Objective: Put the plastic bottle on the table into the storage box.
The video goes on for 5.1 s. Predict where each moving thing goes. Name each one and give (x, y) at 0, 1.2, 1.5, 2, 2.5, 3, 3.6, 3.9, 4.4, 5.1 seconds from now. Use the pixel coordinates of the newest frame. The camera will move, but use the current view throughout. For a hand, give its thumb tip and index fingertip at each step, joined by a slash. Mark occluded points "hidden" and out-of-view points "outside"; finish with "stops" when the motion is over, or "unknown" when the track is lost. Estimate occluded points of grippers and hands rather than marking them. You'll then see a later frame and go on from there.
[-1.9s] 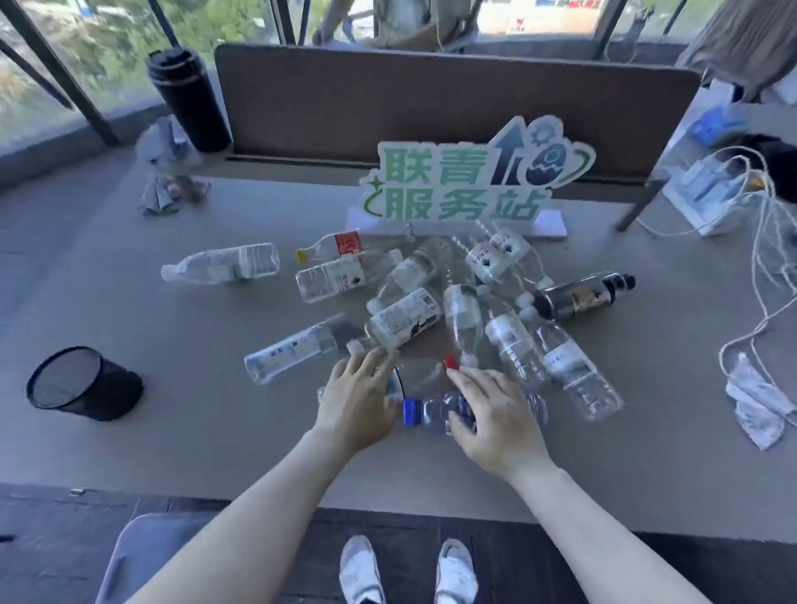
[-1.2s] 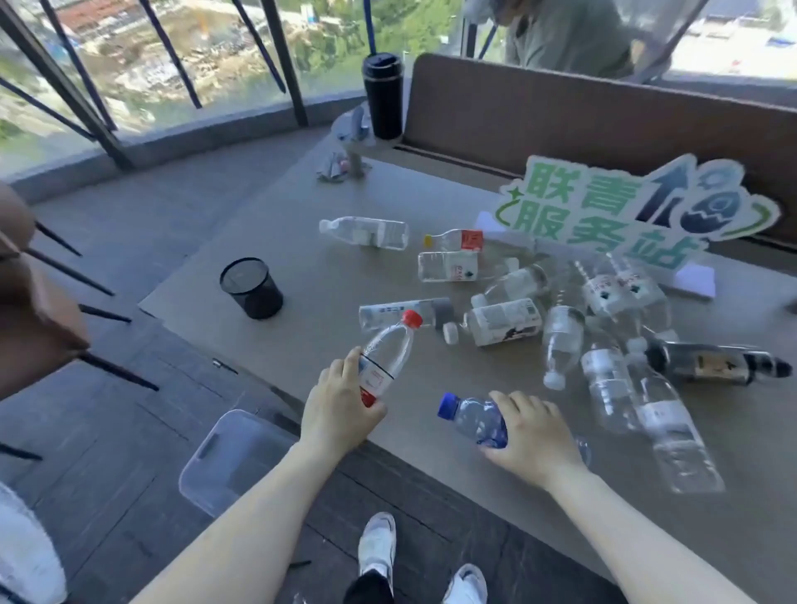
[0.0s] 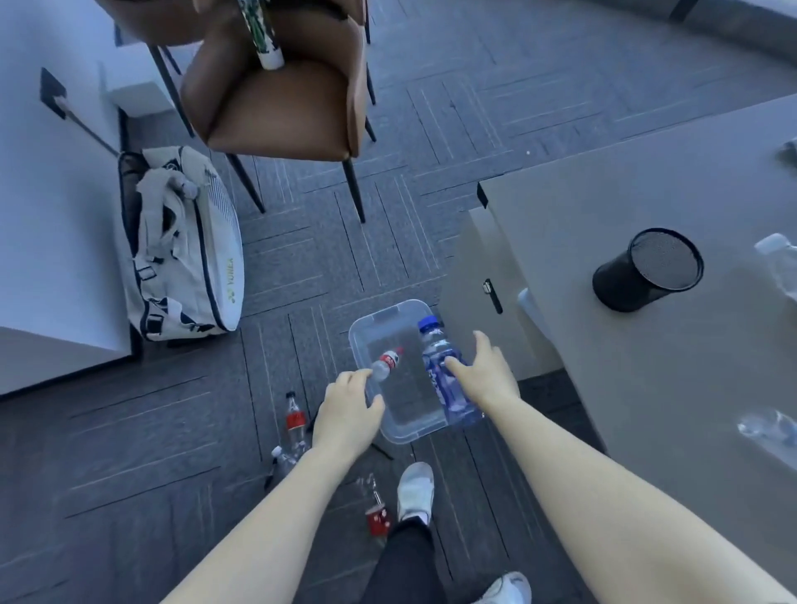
bottle with blue cap and blue label: (446, 371) (420, 368) stops
cylindrical bottle with wide gray cap: (772, 436) (772, 436) (772, 436) (750, 449) (522, 416) (398, 389) hidden hidden hidden hidden
square bottle with white illustrated label: outside outside outside outside (666, 413) (480, 392) (438, 356) (419, 350) (392, 342) (392, 342)
left hand: (375, 392)/(370, 368) outside outside outside (601, 439)/(569, 428) (394, 386)/(373, 383) (384, 372)/(378, 356) (410, 361)/(407, 344) (726, 379)/(727, 354) outside
right hand: (448, 357)/(477, 331) outside outside outside (771, 520)/outside (478, 413)/(497, 387) (434, 354)/(460, 328) (456, 373)/(468, 344) outside outside

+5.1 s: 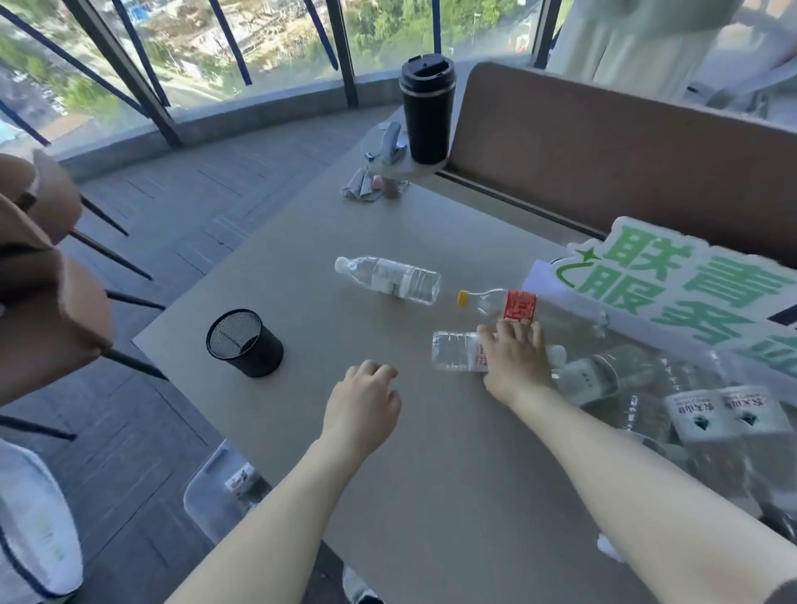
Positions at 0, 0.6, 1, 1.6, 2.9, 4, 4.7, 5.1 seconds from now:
clear bottle with white cap and pale label: (390, 278) (392, 281) (395, 304) (167, 446) hidden hidden hidden hidden
water bottle with red and white label: (488, 352) (464, 321) (452, 340) (221, 392) (193, 511) stops
small cola bottle with yellow cap: (513, 305) (513, 305) (513, 305) (513, 305) (513, 305) (513, 305) (521, 311) (512, 344)
clear bottle with white and gray label: (595, 376) (595, 376) (595, 376) (595, 376) hidden (586, 393) (608, 380) (582, 420)
left hand: (390, 386)/(392, 369) (393, 295)/(403, 261) (391, 307)/(373, 296) (150, 421)/(128, 431) (117, 544)/(118, 528) (456, 415)/(460, 392) (514, 328)/(521, 294) (508, 364)/(491, 334)
right hand: (499, 368)/(485, 326) (441, 324)/(476, 288) (432, 337)/(462, 309) (203, 409)/(219, 362) (177, 501)/(195, 466) (593, 436)/(556, 378) (614, 362)/(640, 348) (596, 395)/(625, 386)

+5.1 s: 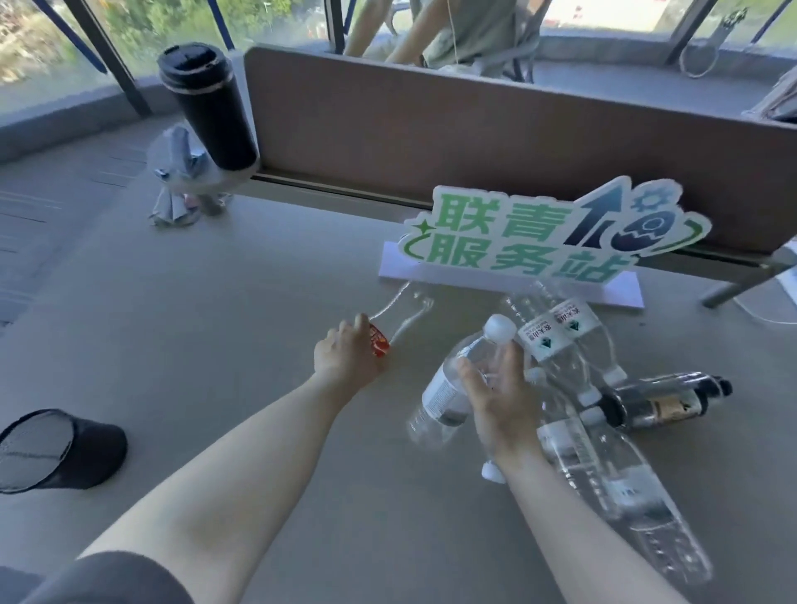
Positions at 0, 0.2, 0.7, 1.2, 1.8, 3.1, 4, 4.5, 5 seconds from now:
small cola bottle with yellow cap: (386, 330) (332, 341) outside outside outside hidden hidden hidden hidden
clear bottle with white and gray label: (458, 384) (421, 399) outside outside outside hidden hidden hidden hidden
clear bottle with white label: (497, 467) (497, 467) (497, 467) (497, 467) (497, 467) (497, 467) (509, 409) (184, 582) outside
clear bottle with white label: (567, 442) (567, 442) hidden hidden hidden (598, 473) (678, 477) (294, 576) outside
left hand: (386, 352)/(362, 329) (334, 371)/(310, 361) outside outside outside (478, 461)/(472, 425) (526, 424)/(481, 364) (227, 575)/(106, 552) outside
right hand: (462, 357)/(481, 340) (425, 363)/(443, 333) outside/(24, 570) outside outside (564, 459)/(588, 411) (621, 491)/(673, 430) (311, 582)/(316, 475) outside

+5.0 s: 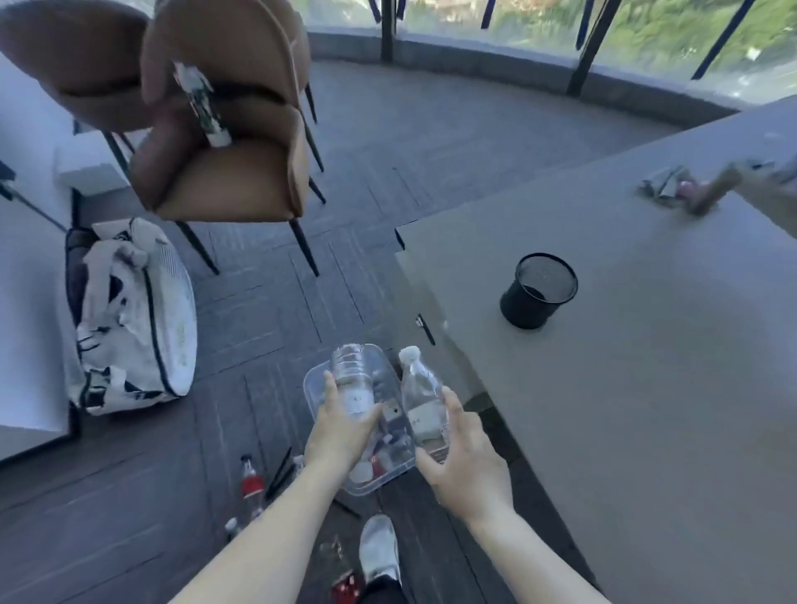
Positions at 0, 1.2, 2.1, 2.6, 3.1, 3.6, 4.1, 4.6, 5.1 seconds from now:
dark bottle with black cap: outside outside outside outside outside (703, 462) (359, 409) (339, 431) (338, 389)
large clear bottle with white label: hidden hidden outside outside outside outside (468, 486) (396, 434) (360, 407)
left hand: (380, 400)/(322, 369) (366, 380)/(364, 365) outside outside outside outside (387, 481)/(338, 443) (320, 447)/(297, 434) (317, 431)/(309, 414)
right hand: (416, 444)/(448, 384) (403, 404)/(417, 366) outside outside outside outside (455, 527)/(492, 457) (397, 464)/(423, 420) (375, 420)/(397, 386)

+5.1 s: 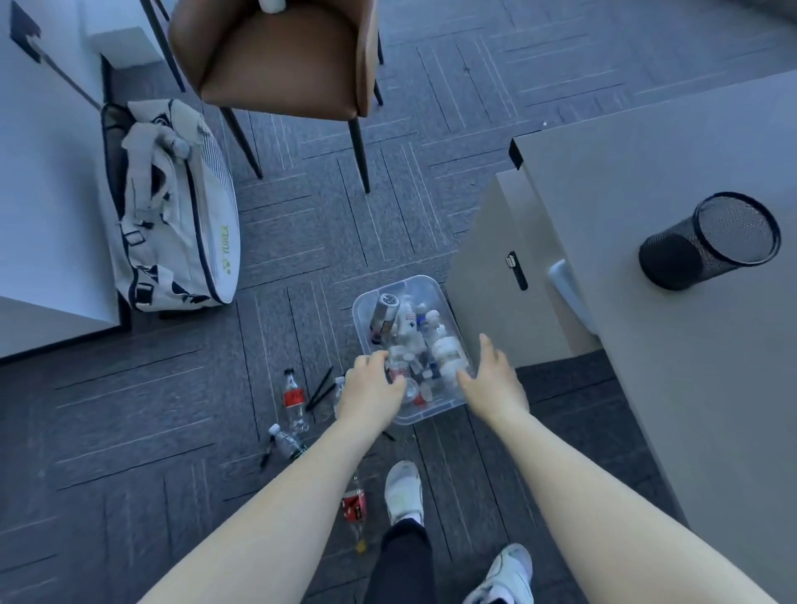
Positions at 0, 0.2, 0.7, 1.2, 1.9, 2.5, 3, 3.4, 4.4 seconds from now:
water bottle with red and white label: outside outside outside outside outside outside outside (529, 414) (448, 351)
water bottle with red and white label: outside outside outside outside outside outside (714, 479) (430, 431) hidden
left hand: (399, 371)/(387, 350) (417, 369)/(407, 346) (741, 416)/(737, 383) outside outside outside outside/(706, 457) (468, 418)/(412, 415) (410, 393)/(399, 386)
right hand: (461, 367)/(486, 333) (471, 380)/(486, 345) outside outside outside outside outside (548, 471)/(568, 410) (445, 372)/(467, 347)

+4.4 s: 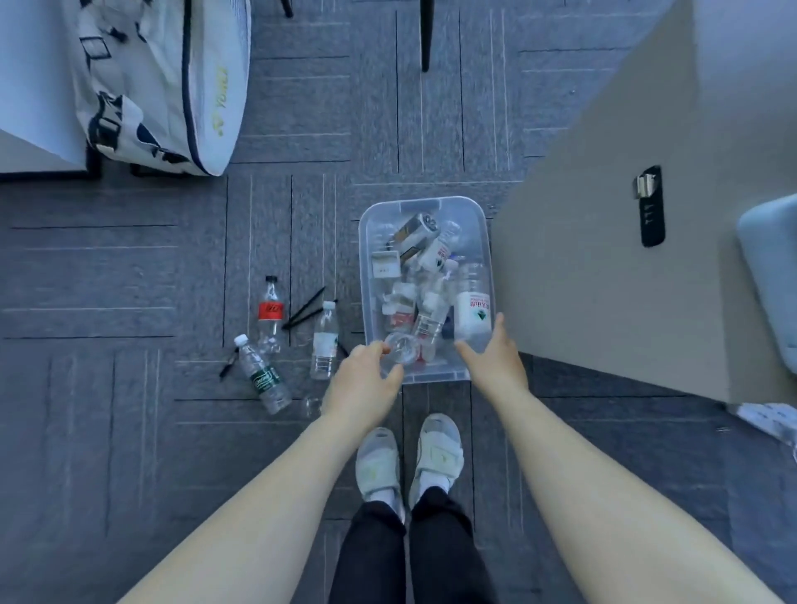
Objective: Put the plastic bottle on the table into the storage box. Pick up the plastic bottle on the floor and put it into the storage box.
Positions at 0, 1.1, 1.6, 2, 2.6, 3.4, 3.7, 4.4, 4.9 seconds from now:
water bottle with red and white label: (472, 309) hidden hidden hidden (453, 301) (453, 301) (453, 301) hidden hidden
clear bottle with white label: (325, 341) (325, 341) (304, 368) (317, 399) (423, 343) hidden hidden hidden hidden
large cola bottle with yellow cap: (313, 407) (313, 407) (313, 438) (328, 434) (322, 386) (422, 278) stops
cola bottle with black cap: (270, 314) (270, 314) (270, 314) (270, 314) (270, 314) (270, 314) (270, 314) (269, 314) (291, 340)
left hand: (397, 358)/(386, 341) (267, 424)/(266, 414) (301, 445)/(287, 436) (324, 443)/(296, 429) (327, 375)/(287, 346) (422, 268)/(397, 263) (346, 332)/(344, 332) (233, 370)/(231, 369) (243, 380)/(233, 382)
right hand: (459, 339)/(501, 311) (299, 354)/(332, 327) (296, 378)/(316, 358) (308, 411)/(330, 382) (405, 342)/(449, 312) (466, 333)/(464, 323) (390, 336)/(386, 326) (251, 318)/(280, 292) (269, 345)/(292, 319)

